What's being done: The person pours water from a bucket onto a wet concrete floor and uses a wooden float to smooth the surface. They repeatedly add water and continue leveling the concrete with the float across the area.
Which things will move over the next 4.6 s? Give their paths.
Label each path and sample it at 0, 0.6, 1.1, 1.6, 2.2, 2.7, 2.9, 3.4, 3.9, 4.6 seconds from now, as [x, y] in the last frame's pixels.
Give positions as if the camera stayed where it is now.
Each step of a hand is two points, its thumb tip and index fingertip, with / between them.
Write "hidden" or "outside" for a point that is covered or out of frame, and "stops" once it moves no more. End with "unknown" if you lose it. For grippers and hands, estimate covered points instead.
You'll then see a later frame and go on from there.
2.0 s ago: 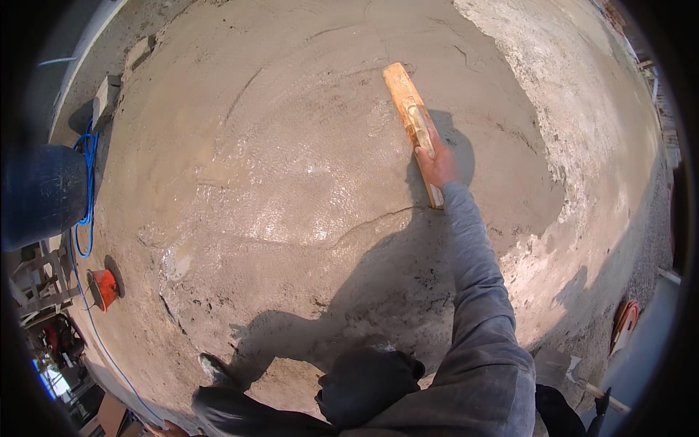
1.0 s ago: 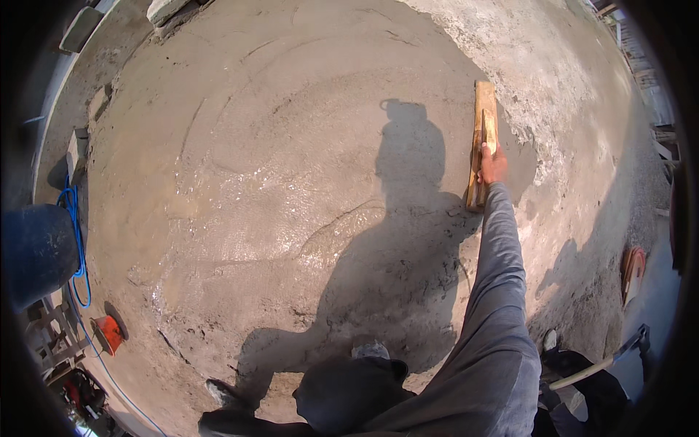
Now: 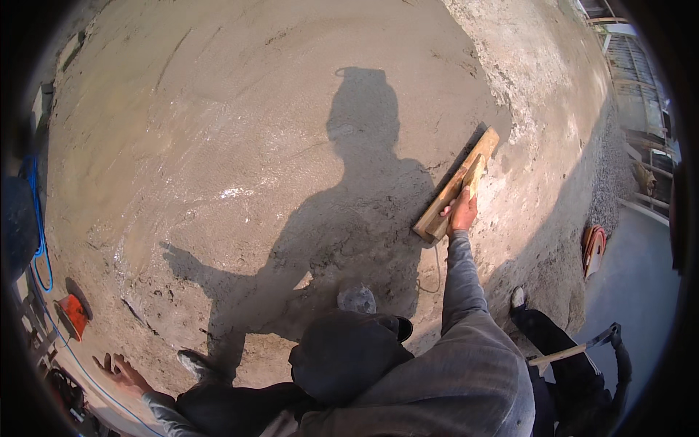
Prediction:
wooden hand float: [459, 186] [204, 183] [199, 80] [178, 233] [193, 181] [130, 301] [178, 257] [405, 274] [304, 274] [266, 301]
left hand: [112, 355]/[96, 356] [121, 383]/[103, 387] outside outside [144, 350]/[133, 350] [143, 332]/[128, 328] [143, 330]/[128, 326] [147, 334]/[134, 332] [155, 335]/[139, 331] [159, 336]/[143, 332]
right hand: [467, 187]/[461, 188] [229, 191]/[234, 165] [200, 73]/[211, 75] [195, 235]/[190, 210] [194, 181]/[200, 184] [140, 312]/[138, 292] [185, 286]/[195, 268] [412, 273]/[410, 271] [301, 290]/[314, 278] [265, 315]/[269, 310]

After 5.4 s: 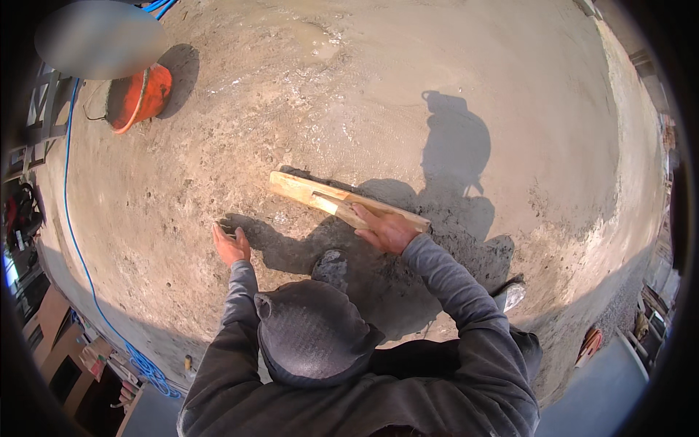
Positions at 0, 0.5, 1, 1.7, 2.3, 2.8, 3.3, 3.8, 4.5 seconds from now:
wooden hand float: [342, 203] [377, 54] [337, 62] [463, 17] [491, 10] outside outside outside [522, 162]
left hand: [240, 228]/[215, 222] [251, 161]/[214, 148] [246, 166]/[210, 147] [256, 91]/[213, 96] [257, 97]/[214, 97] [261, 110]/[216, 103] [261, 100]/[215, 97] [256, 99]/[212, 99] [253, 84]/[234, 90]
right hand: [360, 231]/[358, 201] [383, 75]/[395, 59] [346, 91]/[363, 74] [476, 14]/[469, 18] [493, 5]/[489, 11] outside outside outside/[434, 3] [524, 151]/[520, 157]

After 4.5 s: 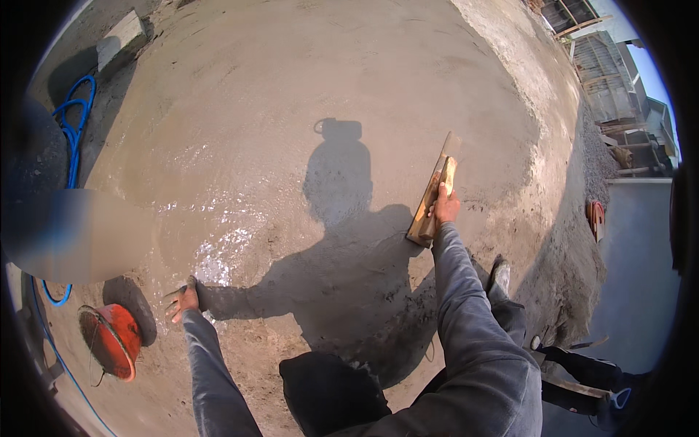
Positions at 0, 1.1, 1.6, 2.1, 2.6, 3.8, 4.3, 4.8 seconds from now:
wooden hand float: [437, 190] [499, 213] [590, 289] [600, 347] [557, 406] outside hidden hidden
left hand: [189, 278]/[177, 288] [272, 416]/[253, 419] outside outside unknown
right hand: [433, 182]/[432, 185] [501, 229]/[505, 219] [593, 296]/[591, 295] [596, 354]/[595, 354] [554, 422]/[562, 409] outside unknown

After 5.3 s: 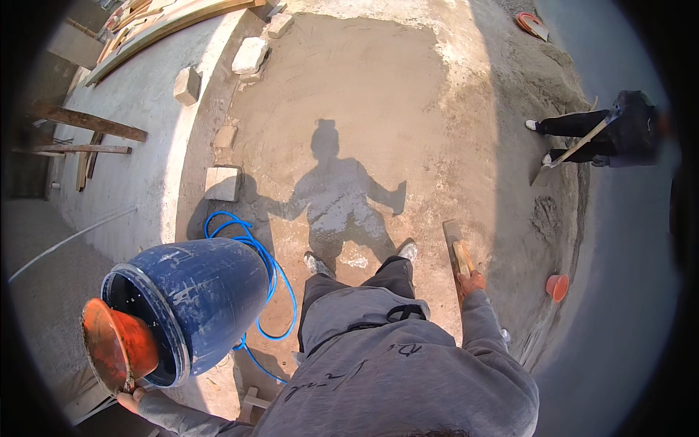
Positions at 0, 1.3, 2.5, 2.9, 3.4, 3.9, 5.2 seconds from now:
wooden hand float: [459, 262] [560, 119] outside outside outside [300, 23] [314, 45]
orange bucket with wire handle: [118, 345] [428, 37] outside outside [312, 21] [353, 24] [417, 9]
left hand: [118, 386]/[116, 380] [431, 45]/[421, 46] outside outside [319, 20]/[322, 22] [368, 15]/[370, 18] outside
right hand: [459, 276]/[468, 276] [567, 124]/[568, 128] outside outside outside [305, 17]/[298, 20] [307, 43]/[306, 50]

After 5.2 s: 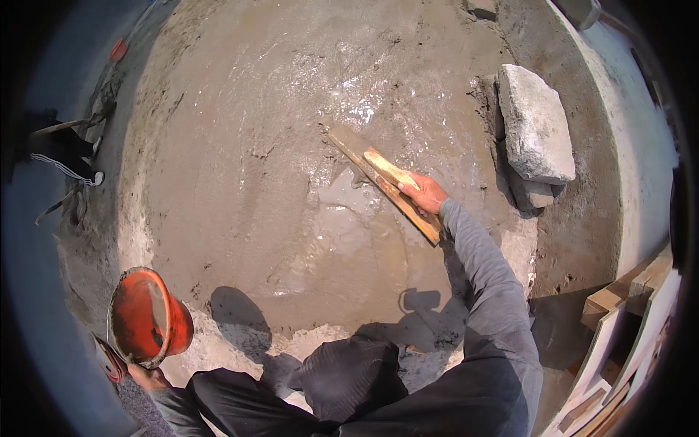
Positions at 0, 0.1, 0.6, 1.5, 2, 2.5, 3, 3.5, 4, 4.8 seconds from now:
wooden hand float: [386, 181] [396, 194] [387, 89] [461, 230] [433, 360] [436, 325] [303, 258] [413, 99] [253, 158] [472, 199]
orange bucket with wire handle: [150, 318] [154, 312] [156, 352] [206, 250] [312, 270] [352, 278] [169, 293] [158, 383] [172, 386] [172, 323]
left hand: [128, 357]/[126, 347] [133, 350]/[132, 340] [142, 388]/[142, 380] [163, 280]/[169, 266] [257, 278]/[253, 263] [300, 290]/[296, 281] [144, 327]/[141, 318] [151, 415]/[150, 408] [160, 420]/[160, 412] [152, 362]/[151, 351]
right hand: [405, 177]/[403, 165] [419, 198]/[420, 180] [389, 74]/[393, 83] [451, 234]/[468, 222] [422, 379]/[438, 368] [428, 343]/[439, 333] [325, 263]/[329, 243] [413, 86]/[415, 91] [251, 154]/[259, 152] [467, 201]/[479, 195]

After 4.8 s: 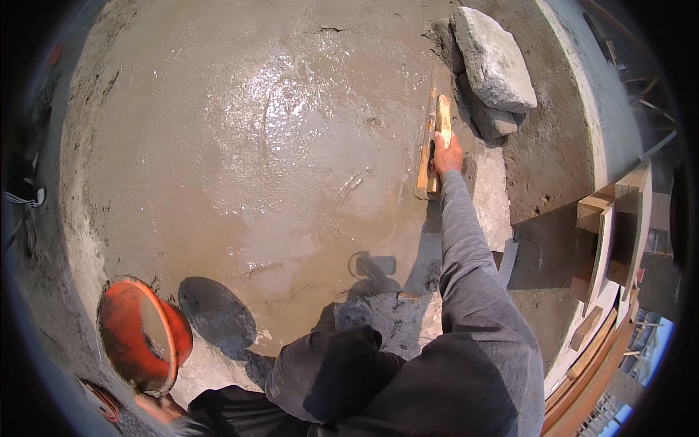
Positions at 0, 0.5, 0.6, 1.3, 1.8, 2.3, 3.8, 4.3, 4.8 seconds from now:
wooden hand float: [435, 133] [375, 192] [331, 196] [302, 252] [431, 304] [256, 190] [430, 321] [251, 297] [208, 273]
orange bucket with wire handle: [143, 334] [134, 351] [135, 358] [148, 351] [149, 345] [143, 390] [138, 373] [135, 378] [128, 375]
left hand: [137, 390]/[131, 377] [130, 399]/[125, 387] [128, 403]/[125, 391] [133, 385]/[132, 371] [131, 384]/[129, 368] [142, 429]/[136, 418] [128, 407]/[127, 395] [131, 415]/[127, 406] [130, 412]/[127, 409]
right hand: [431, 134]/[441, 129] [379, 204]/[382, 192] [339, 213]/[343, 198] [307, 276]/[319, 253] [429, 315]/[442, 302] [254, 194]/[262, 177] [426, 332]/[435, 321] [271, 309]/[268, 286] [215, 287]/[214, 267]

